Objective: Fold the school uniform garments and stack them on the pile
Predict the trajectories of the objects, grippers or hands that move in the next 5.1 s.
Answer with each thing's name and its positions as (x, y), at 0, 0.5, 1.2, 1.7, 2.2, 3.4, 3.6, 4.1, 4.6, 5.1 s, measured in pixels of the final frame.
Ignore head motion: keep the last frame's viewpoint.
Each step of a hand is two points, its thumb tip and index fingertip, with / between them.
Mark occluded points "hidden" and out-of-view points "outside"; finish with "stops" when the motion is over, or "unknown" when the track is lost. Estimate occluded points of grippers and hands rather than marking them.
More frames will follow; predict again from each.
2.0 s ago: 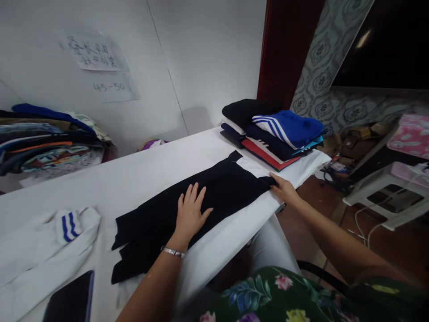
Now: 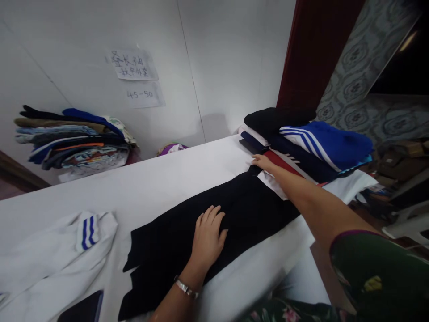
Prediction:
white printed sweatshirt with black sleeves: (213, 225) (212, 226) (212, 227) (210, 225) (210, 227) (208, 226) (210, 224) (212, 226) (215, 224) (226, 222)
left hand: (221, 228)/(225, 215) (222, 227)/(226, 214) (222, 223)/(225, 212) (217, 220)/(220, 210) (217, 223)/(220, 212) (212, 230)/(219, 219) (213, 230)/(219, 219) (213, 230)/(219, 219) (214, 231)/(220, 216) (215, 234)/(221, 216)
right hand: (252, 163)/(251, 158) (251, 177)/(251, 171) (304, 196)/(296, 186) (300, 209)/(298, 207) (299, 214)/(291, 201) (266, 198)/(260, 182) (255, 196)/(253, 184) (250, 184)/(249, 172) (244, 186)/(244, 177) (227, 213)/(221, 201)

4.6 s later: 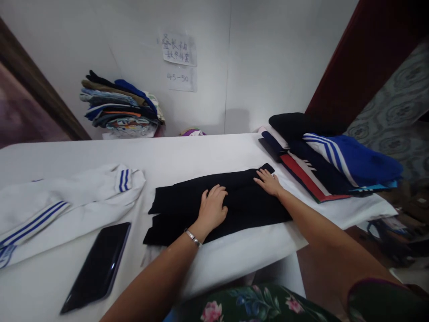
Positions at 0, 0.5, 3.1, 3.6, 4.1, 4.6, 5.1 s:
white printed sweatshirt with black sleeves: (221, 204) (232, 203) (261, 184) (275, 193) (272, 193) (269, 194) (263, 195)
left hand: (221, 207)/(229, 196) (222, 209)/(230, 197) (265, 155)/(261, 146) unknown
right hand: (254, 179)/(256, 172) (234, 196)/(231, 186) (244, 196)/(241, 185) (270, 214)/(264, 205) (313, 240)/(310, 228) (274, 182)/(274, 169) (268, 181)/(268, 174)

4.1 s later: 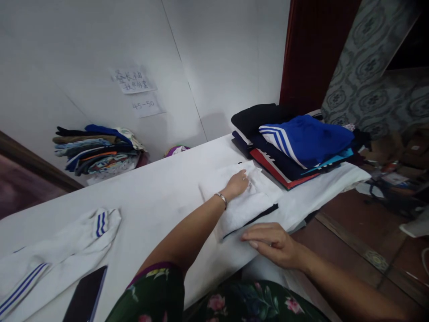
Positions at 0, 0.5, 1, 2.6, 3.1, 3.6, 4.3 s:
white printed sweatshirt with black sleeves: (240, 197) (236, 199) (234, 201) (239, 198) (211, 187) (200, 215) (202, 219)
left hand: (252, 177)/(248, 171) (232, 186)/(226, 181) (230, 187)/(224, 183) unknown
right hand: (252, 246)/(239, 238) (235, 187)/(235, 173) (235, 186)/(238, 176) (250, 177)/(256, 176) (232, 168)/(231, 165) unknown

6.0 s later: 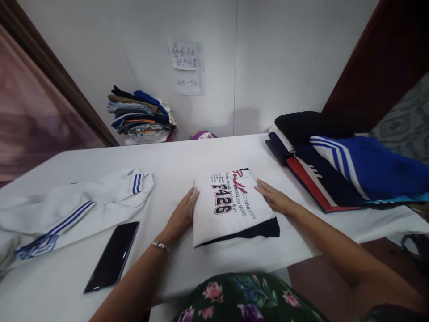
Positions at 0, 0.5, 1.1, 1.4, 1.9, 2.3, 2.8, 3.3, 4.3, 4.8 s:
left hand: (198, 211)/(198, 192) (198, 208)/(201, 193) (195, 206)/(192, 192) (195, 202)/(196, 197) (193, 218)/(191, 199) (193, 215)/(195, 197) (195, 202)/(194, 189) (205, 185)/(205, 193) (224, 191)/(219, 181) (213, 190)/(206, 182)
right hand: (262, 204)/(255, 188) (258, 206)/(251, 191) (263, 200)/(260, 186) (260, 194)/(258, 189) (265, 206)/(261, 185) (256, 200)/(250, 192) (258, 185)/(255, 175) (253, 177)/(254, 179) (245, 187)/(248, 178) (224, 178)/(226, 166)

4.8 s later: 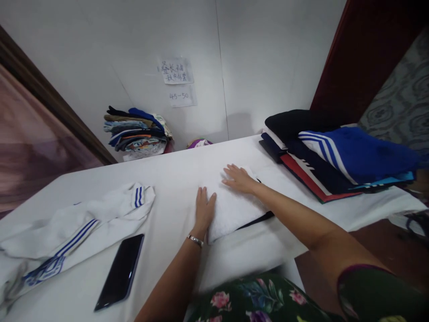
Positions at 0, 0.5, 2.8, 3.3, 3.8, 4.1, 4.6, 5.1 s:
white printed sweatshirt with black sleeves: (235, 203) (232, 202) (230, 202) (229, 203) (227, 203) (232, 202) (262, 190) (359, 117)
left hand: (214, 194)/(206, 187) (210, 195)/(201, 190) (209, 193)/(211, 193) (203, 194)/(210, 193) (207, 195)/(210, 196) (208, 196)/(210, 199) (230, 180)/(232, 179) (319, 109)/(314, 117)
right hand: (223, 182)/(223, 170) (215, 183)/(217, 178) (258, 195)/(259, 192) (261, 192)/(258, 194) (262, 201)/(257, 196) (272, 205)/(264, 195) (318, 187)/(306, 176) outside/(413, 104)

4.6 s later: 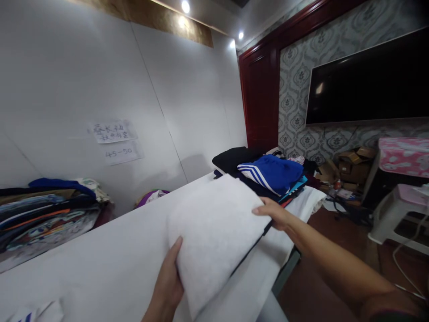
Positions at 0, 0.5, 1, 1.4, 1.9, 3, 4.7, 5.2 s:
white printed sweatshirt with black sleeves: (216, 234) (263, 152) (265, 160) (267, 159) (267, 163) hidden (224, 187) (224, 187)
white jacket with blue stripes: (34, 313) (34, 313) (34, 313) (34, 313) (34, 313) hidden (181, 259) (179, 268)
left hand: (183, 237)/(188, 233) (238, 152)/(240, 156) (255, 164)/(247, 167) (247, 201)/(243, 199) (217, 243)/(218, 241) unknown
right hand: (253, 213)/(246, 205) (289, 137)/(283, 141) (264, 151)/(265, 149) (240, 163)/(244, 161) (244, 160)/(247, 156) (202, 296)/(185, 293) (214, 239)/(208, 230) (204, 249)/(203, 247)

